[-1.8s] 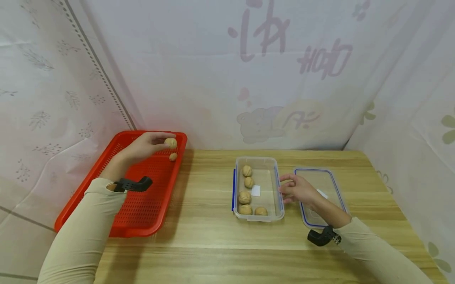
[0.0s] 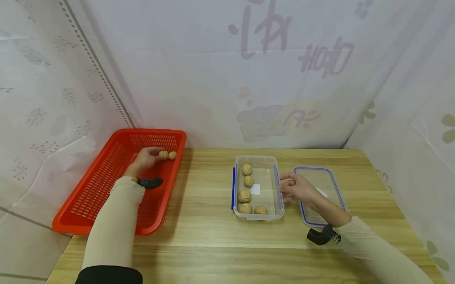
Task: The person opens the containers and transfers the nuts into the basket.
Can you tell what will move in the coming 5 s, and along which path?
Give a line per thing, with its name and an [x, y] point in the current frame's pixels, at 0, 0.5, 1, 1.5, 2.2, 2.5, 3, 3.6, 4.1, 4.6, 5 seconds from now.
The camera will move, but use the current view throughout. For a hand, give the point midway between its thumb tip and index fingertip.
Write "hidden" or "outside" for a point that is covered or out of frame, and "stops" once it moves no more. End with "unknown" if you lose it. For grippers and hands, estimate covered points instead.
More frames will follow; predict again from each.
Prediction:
left hand: [157, 153] [157, 153] [157, 154] [158, 154] [153, 146] [153, 142] [158, 139] [182, 141] [200, 151] [217, 162] [232, 171]

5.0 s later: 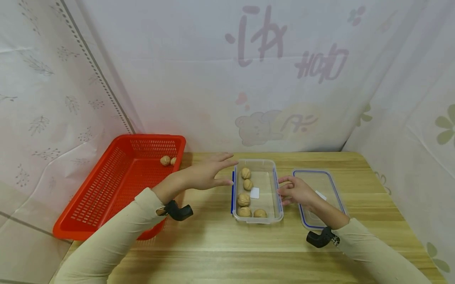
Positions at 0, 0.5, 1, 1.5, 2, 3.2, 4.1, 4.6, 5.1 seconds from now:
walnut: [259, 214] [259, 214] [259, 214] [259, 214] [260, 213] [263, 211] [261, 200] [254, 187] [241, 174]
left hand: [230, 174] [246, 186] [255, 196] [259, 205] [259, 213] [261, 214] [260, 201] [252, 189] [240, 175]

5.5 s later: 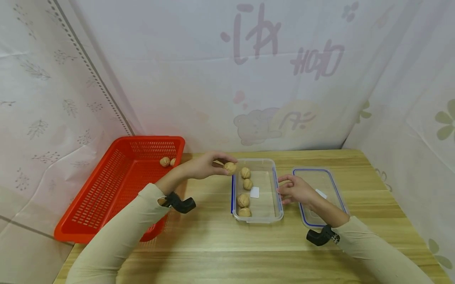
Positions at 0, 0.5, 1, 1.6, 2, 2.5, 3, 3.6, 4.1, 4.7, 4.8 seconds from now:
walnut: [230, 167] [214, 164] [200, 161] [177, 157] [163, 153] [152, 151] [154, 153] [154, 159] stops
left hand: [227, 169] [211, 164] [196, 162] [173, 157] [157, 152] [148, 148] [149, 151] [148, 157] stops

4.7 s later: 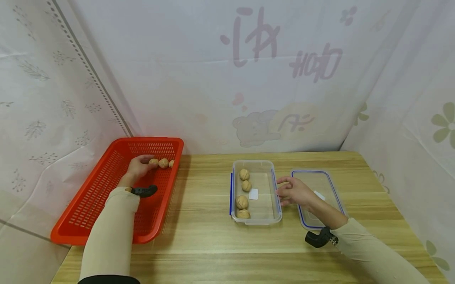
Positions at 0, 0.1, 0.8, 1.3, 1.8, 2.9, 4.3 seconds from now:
left hand: [148, 161] [148, 161] [140, 155] [140, 152] [142, 154] [165, 158] [207, 164]

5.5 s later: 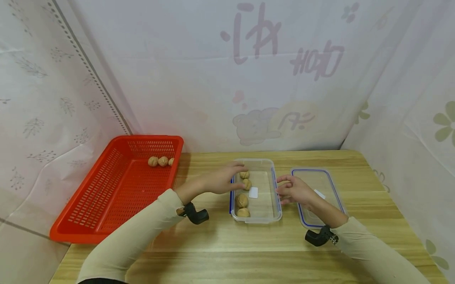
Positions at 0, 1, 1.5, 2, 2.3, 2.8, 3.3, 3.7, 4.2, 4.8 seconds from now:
walnut: [245, 174] hidden hidden hidden hidden [254, 174] [259, 170] [260, 165] [250, 155] [226, 143]
left hand: [242, 179] [246, 183] [248, 182] [247, 177] [248, 175] [252, 174] [258, 168] [260, 162] [249, 153] [224, 141]

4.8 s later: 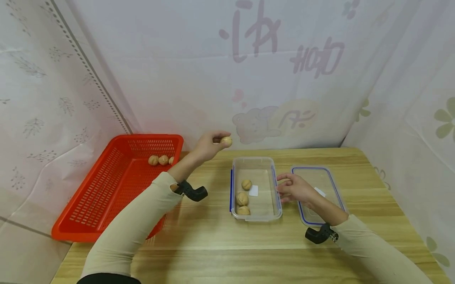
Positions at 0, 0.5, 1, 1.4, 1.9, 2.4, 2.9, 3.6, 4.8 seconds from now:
walnut: [226, 141] [202, 137] [173, 135] [156, 138] [143, 147] [140, 156] [143, 159] stops
left hand: [224, 140] [198, 134] [168, 131] [151, 134] [136, 143] [134, 153] [136, 156] [137, 156] [129, 142]

